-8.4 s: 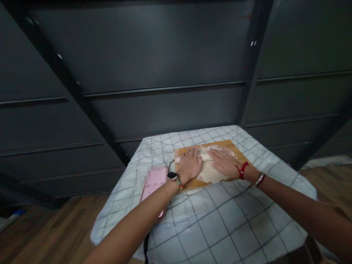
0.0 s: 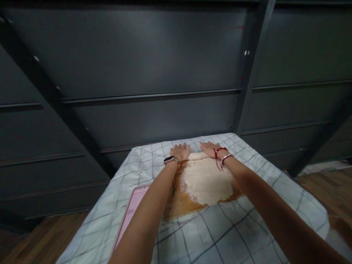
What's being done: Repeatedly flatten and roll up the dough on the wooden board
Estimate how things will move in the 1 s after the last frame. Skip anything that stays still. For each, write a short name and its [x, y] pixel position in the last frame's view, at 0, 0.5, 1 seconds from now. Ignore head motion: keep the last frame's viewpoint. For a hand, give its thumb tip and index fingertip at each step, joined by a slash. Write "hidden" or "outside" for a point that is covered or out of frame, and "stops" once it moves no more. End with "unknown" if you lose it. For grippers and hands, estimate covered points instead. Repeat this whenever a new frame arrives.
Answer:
pale wooden rolling pin: [197, 155] [199, 158] [203, 176]
left hand: [189, 147]/[185, 144] [190, 152]/[188, 150] [204, 194]/[197, 177]

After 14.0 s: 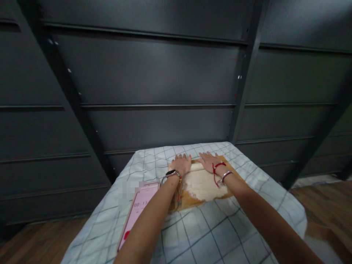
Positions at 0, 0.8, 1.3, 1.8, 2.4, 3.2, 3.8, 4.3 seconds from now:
pale wooden rolling pin: [196, 166] [197, 166] [203, 178] [197, 172] [197, 173] [201, 171] stops
left hand: [191, 158]/[187, 158] [191, 158]/[189, 159] [196, 183]/[197, 172] [189, 164]/[188, 160] [188, 164]/[184, 162] stops

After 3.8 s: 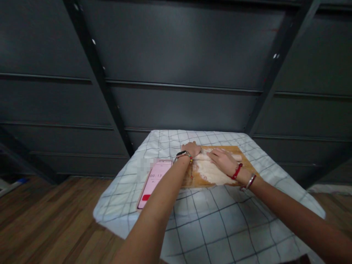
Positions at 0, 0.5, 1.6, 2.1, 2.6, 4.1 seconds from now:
right hand: [211, 161]/[208, 157] [211, 161]/[212, 163] [214, 165]/[212, 167] [219, 164]/[212, 162] [228, 162]/[214, 157] [227, 163]/[215, 159]

